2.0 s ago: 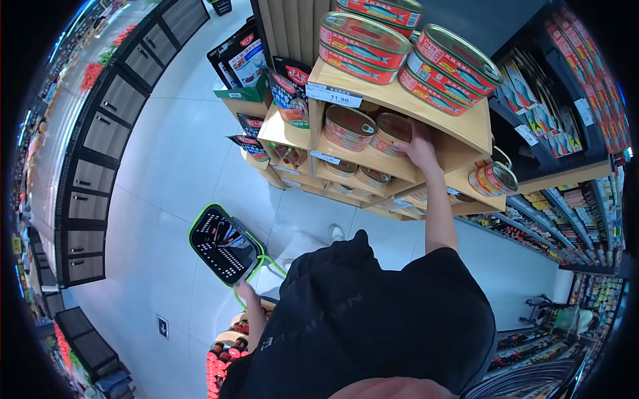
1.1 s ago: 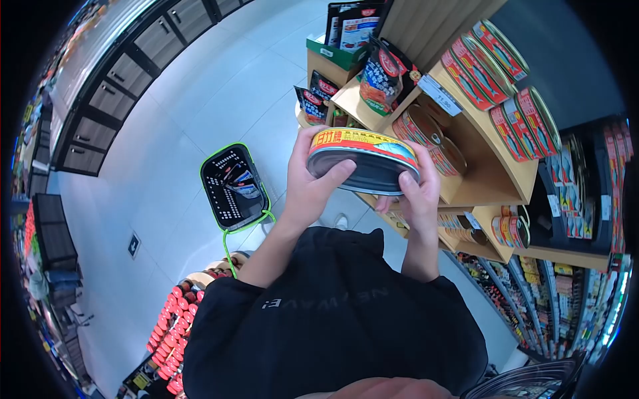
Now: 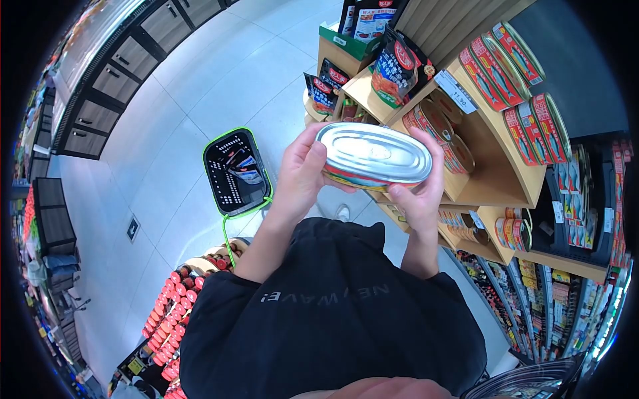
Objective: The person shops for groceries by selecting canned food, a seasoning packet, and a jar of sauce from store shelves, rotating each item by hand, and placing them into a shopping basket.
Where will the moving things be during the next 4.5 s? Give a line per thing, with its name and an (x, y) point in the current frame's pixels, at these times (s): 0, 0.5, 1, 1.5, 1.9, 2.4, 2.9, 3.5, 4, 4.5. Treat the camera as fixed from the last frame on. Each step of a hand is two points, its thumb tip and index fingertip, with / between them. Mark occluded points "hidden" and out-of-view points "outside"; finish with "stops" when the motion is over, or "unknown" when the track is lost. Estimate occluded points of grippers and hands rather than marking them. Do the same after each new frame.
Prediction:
yellow and red oval fish can: (372, 156) (384, 162) (369, 154) (372, 151) (372, 157) (372, 161) (373, 164) (378, 173) (362, 173) (360, 174)
left hand: (323, 142)/(345, 128) (374, 193)/(351, 117) (349, 159)/(336, 123) (364, 169)/(347, 114) (346, 148)/(341, 127) (350, 155)/(352, 130) (356, 166)/(356, 139) (373, 195)/(362, 142) (357, 195)/(348, 161) (356, 194)/(355, 168)
right hand: (387, 186)/(415, 128) (427, 159)/(417, 141) (402, 170)/(410, 139) (421, 155)/(397, 138) (406, 161)/(402, 132) (420, 161)/(402, 134) (402, 168)/(402, 139) (430, 160)/(395, 144) (410, 177)/(390, 133) (385, 180)/(367, 141)

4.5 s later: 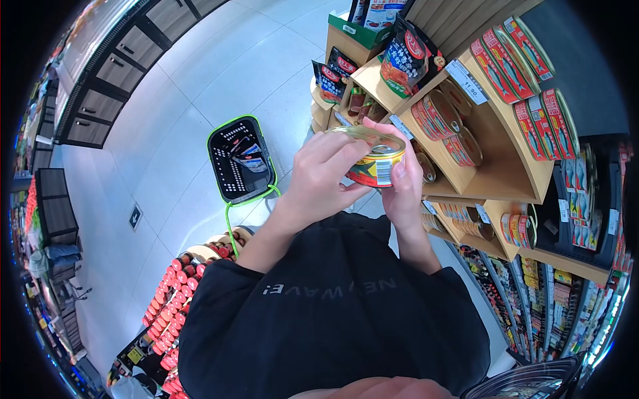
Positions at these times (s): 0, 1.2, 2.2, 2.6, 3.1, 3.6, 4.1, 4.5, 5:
yellow and red oval fish can: (371, 157) (394, 163) (348, 160) (348, 161) (370, 149) (404, 166) (410, 166) (354, 173) (252, 154)
left hand: (366, 177)/(367, 149) (357, 165)/(367, 132) (361, 167)/(362, 143) (364, 166)/(364, 143) (366, 171)/(371, 123) (391, 186)/(386, 136) (399, 191)/(409, 147) (356, 188)/(350, 162) (262, 159)/(253, 161)
right hand: (398, 162)/(379, 124) (382, 174)/(420, 146) (373, 179)/(394, 141) (371, 179)/(397, 143) (386, 172)/(413, 147) (393, 206)/(413, 152) (412, 189)/(421, 151) (363, 182)/(348, 151) (330, 171)/(327, 158)

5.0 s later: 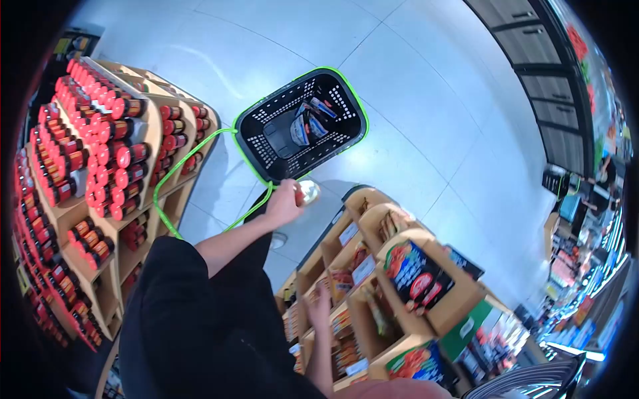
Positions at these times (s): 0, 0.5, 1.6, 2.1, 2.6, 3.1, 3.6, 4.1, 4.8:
yellow and red oval fish can: (306, 193) (275, 136) (281, 154) stops
left hand: (301, 204)/(296, 189) (285, 139)/(268, 143) (296, 232)/(293, 229) (299, 336)/(298, 334) (296, 341)/(298, 339) unknown
right hand: (301, 299)/(317, 285) (301, 296)/(303, 295) (319, 350)/(330, 346) (332, 398)/outside outside unknown

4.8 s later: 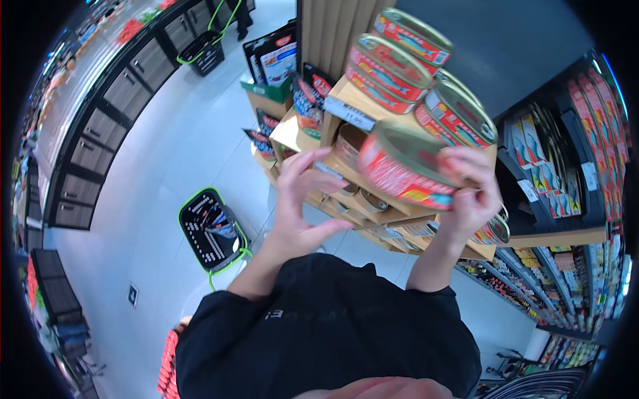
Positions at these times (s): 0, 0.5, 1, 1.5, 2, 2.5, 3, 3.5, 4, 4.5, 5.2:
red and green oval fish can: (411, 168) (342, 187) (340, 187) (350, 195) (312, 170) (339, 197) (345, 198) (344, 197) (344, 212) (351, 211) (356, 207)
left hand: (345, 208)/(320, 158) (323, 203)/(294, 157) (291, 171)/(314, 169) (330, 215)/(324, 176) (330, 202)/(312, 165) (321, 208)/(295, 163) (331, 220)/(303, 157) (331, 220)/(301, 161) (341, 229)/(328, 196) (338, 223)/(330, 187) (327, 210)/(328, 198)
right hand: (455, 191)/(452, 161) (356, 213)/(376, 164) (354, 202)/(361, 156) (369, 185)/(376, 156) (315, 224)/(332, 172) (348, 219)/(365, 189) (359, 223)/(374, 187) (358, 223)/(370, 187) (349, 235)/(356, 179) (356, 243)/(367, 190) (363, 235)/(377, 195)

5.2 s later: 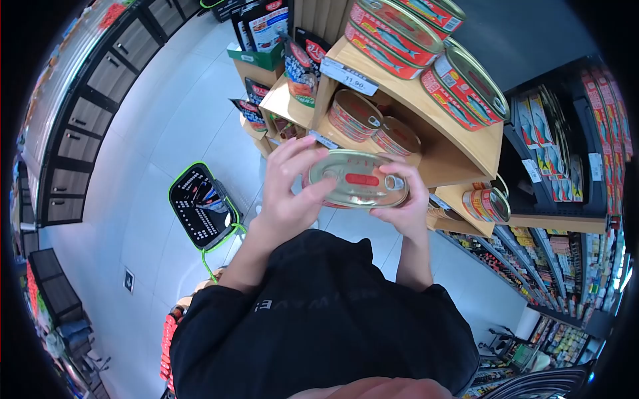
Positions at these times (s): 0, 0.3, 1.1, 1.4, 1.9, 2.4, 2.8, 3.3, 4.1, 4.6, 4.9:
red and green oval fish can: (356, 180) (362, 194) (442, 175) (496, 76) (487, 76) stops
red and green oval fish can: (498, 204) (498, 204) (498, 204) (498, 204) (498, 204) (498, 204) (492, 199) (407, 211) (338, 176) (337, 181) (336, 182)
left hand: (325, 183)/(327, 170) (347, 222)/(335, 160) (368, 233)/(367, 167) (365, 243)/(379, 207) (367, 245)/(383, 213) (341, 225)/(349, 200) (366, 237)/(377, 220) (401, 232)/(412, 171) (332, 201)/(305, 146) stops
right hand: (365, 211)/(381, 167) (376, 222)/(391, 176) (440, 209)/(472, 162) (497, 101)/(515, 83) (491, 100)/(521, 79) (503, 190)/(519, 188) (487, 218)/(501, 193) (407, 239)/(403, 185) (353, 206)/(372, 143) (361, 199)/(367, 166) (363, 197)/(368, 169)

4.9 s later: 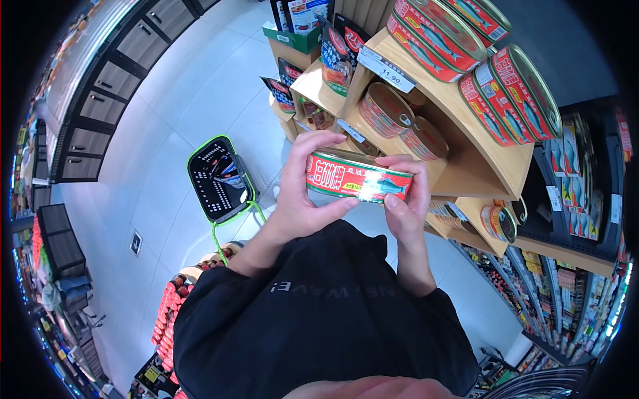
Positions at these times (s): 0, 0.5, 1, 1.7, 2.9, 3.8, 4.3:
red and green oval fish can: (359, 177) (354, 171) (347, 175) (351, 181) (365, 187) (373, 185) (378, 188)
left hand: (354, 200)/(332, 137) (344, 182)/(322, 128) (314, 159)/(319, 131) (311, 156)/(329, 141) (342, 208)/(334, 154) (325, 206)/(327, 150) (328, 202)/(331, 149)
right hand: (385, 196)/(393, 168) (370, 191)/(389, 161) (349, 204)/(383, 153) (347, 200)/(379, 159) (371, 195)/(396, 165) (385, 207)/(420, 175) (387, 212)/(424, 181)

